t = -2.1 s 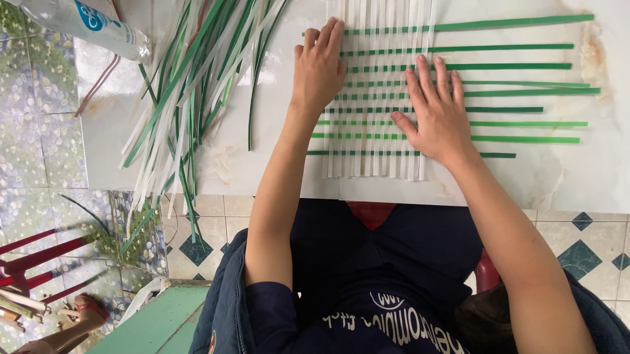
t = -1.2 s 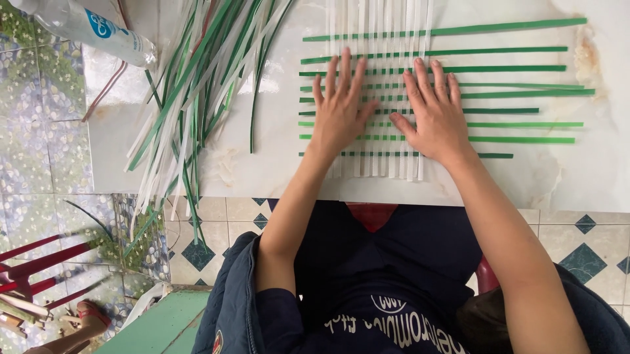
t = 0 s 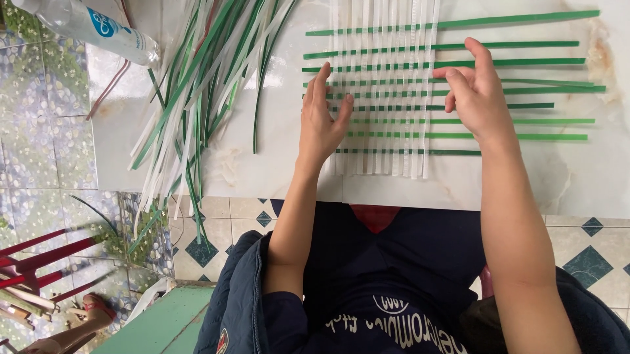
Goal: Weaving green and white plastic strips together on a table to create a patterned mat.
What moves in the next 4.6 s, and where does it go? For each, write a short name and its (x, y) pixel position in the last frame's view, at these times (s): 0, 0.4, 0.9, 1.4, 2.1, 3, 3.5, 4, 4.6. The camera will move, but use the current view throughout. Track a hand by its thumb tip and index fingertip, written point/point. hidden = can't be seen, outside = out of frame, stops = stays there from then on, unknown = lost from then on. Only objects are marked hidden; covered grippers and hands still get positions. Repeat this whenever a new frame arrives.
white plastic strip: hidden hidden hidden hidden (202, 71) (438, 60) (459, 57) (445, 43) (442, 33)
left hand: (348, 97)/(328, 65) (345, 94)/(328, 67) (344, 99)/(327, 66) (297, 90)/(284, 69) (212, 70)/(215, 57) (438, 108)/(431, 101) (437, 101)/(426, 66) (437, 101)/(425, 64) (432, 86)/(421, 68)
right hand: (452, 70)/(465, 41) (453, 54)/(466, 29) (439, 62)/(460, 29) (393, 115)/(411, 81) (396, 117)/(413, 81) (429, 122)/(413, 144) (460, 115)/(456, 137) (439, 120)/(445, 131) (438, 111)/(448, 128)

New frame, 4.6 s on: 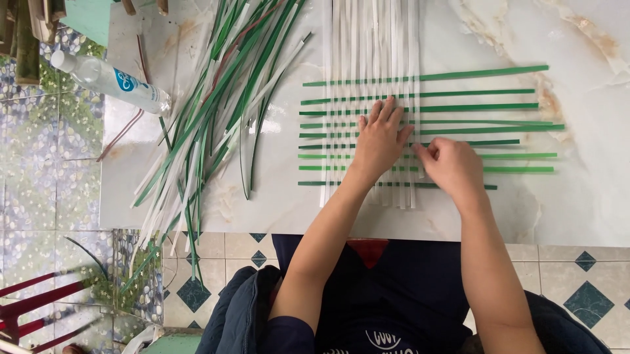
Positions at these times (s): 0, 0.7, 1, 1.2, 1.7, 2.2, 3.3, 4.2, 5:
white plastic strip: (416, 84) (416, 85) (415, 83) (415, 83) (417, 81) (426, 82) (419, 87) (416, 95) (428, 95)
left hand: (412, 127)/(402, 111) (382, 94)/(363, 65) (400, 106)/(394, 79) (400, 106)/(394, 81) (401, 105)/(393, 81) (400, 104)/(394, 81) (399, 104)/(392, 80) (398, 104)/(392, 82) (417, 128)/(410, 107)
right hand: (419, 148)/(430, 162) (420, 104)/(433, 91) (413, 109)/(423, 110) (413, 111)/(420, 107) (424, 109)/(425, 108) (428, 107)/(429, 100) (422, 120)/(417, 104) (419, 113)/(421, 105) (433, 105)/(434, 111)

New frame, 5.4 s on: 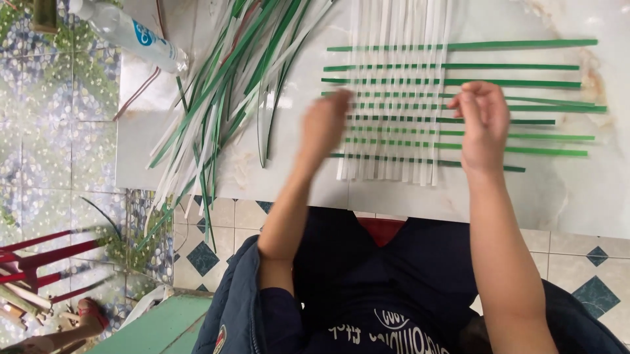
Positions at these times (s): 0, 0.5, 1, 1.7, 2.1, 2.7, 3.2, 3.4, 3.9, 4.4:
white plastic strip: (349, 87) (238, 78) hidden hidden hidden hidden hidden hidden hidden hidden
white plastic strip: hidden hidden hidden (209, 61) (231, 43) (254, 12) (242, 38) (241, 35) (382, 31) (472, 81)
left hand: (346, 103)/(351, 99) (243, 86)/(240, 99) (205, 70)/(206, 58) (207, 52)/(212, 48) (228, 45)/(231, 44) (246, 14)/(251, 14) (236, 53)/(238, 39) (234, 38)/(238, 38) (381, 29)/(378, 26) (476, 83)/(471, 85)
right hand: (465, 91)/(463, 90) (507, 111)/(499, 113) (497, 110)/(490, 112) (494, 112)/(487, 114) (493, 111)/(488, 113) (495, 111)/(488, 113) (494, 112)/(487, 114) (494, 112)/(486, 114) (494, 114)/(486, 115) (452, 152)/(443, 156)

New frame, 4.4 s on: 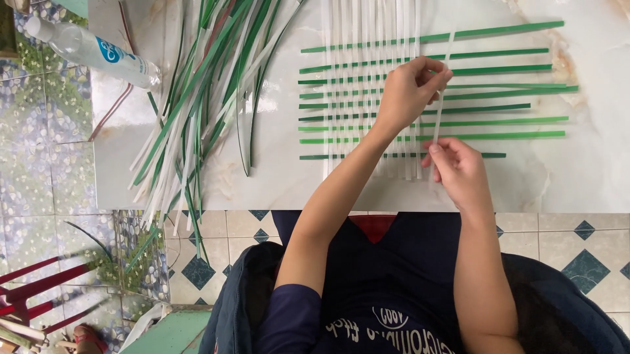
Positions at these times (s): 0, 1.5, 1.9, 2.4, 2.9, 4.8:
white plastic strip: (445, 74) (423, 78) (421, 78) (429, 76) (431, 78) hidden
left hand: (449, 75)/(445, 77) (428, 102)/(423, 75) (425, 103)/(422, 74) (427, 91)/(419, 57) (432, 88)/(437, 67) (432, 78)/(421, 56)
right hand: (432, 145)/(424, 150) (431, 166)/(429, 177) (429, 167)/(425, 178) (430, 169)/(428, 173) (423, 177)/(425, 177) (534, 5)/(534, 5)

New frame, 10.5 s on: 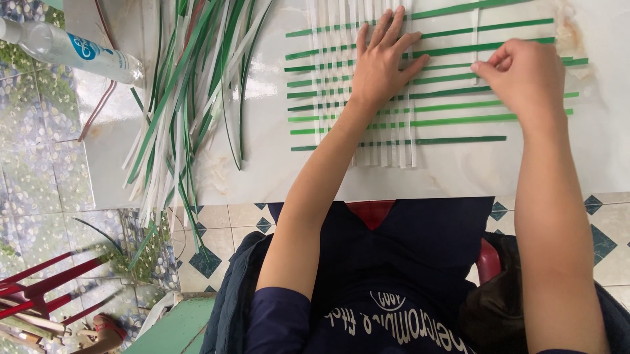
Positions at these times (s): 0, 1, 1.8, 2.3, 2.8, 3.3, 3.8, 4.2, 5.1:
white plastic strip: (475, 19) (472, 19) (466, 21) (467, 21) (467, 23) (467, 26) (465, 27) (464, 30) (460, 39)
right hand: (472, 65)/(490, 72) (483, 75)/(489, 92) (480, 76)/(484, 88) (467, 85)/(476, 91) (460, 95)/(478, 92) (468, 88)/(487, 95) (459, 109)/(469, 119) (466, 113)/(475, 123) (452, 122)/(476, 120)

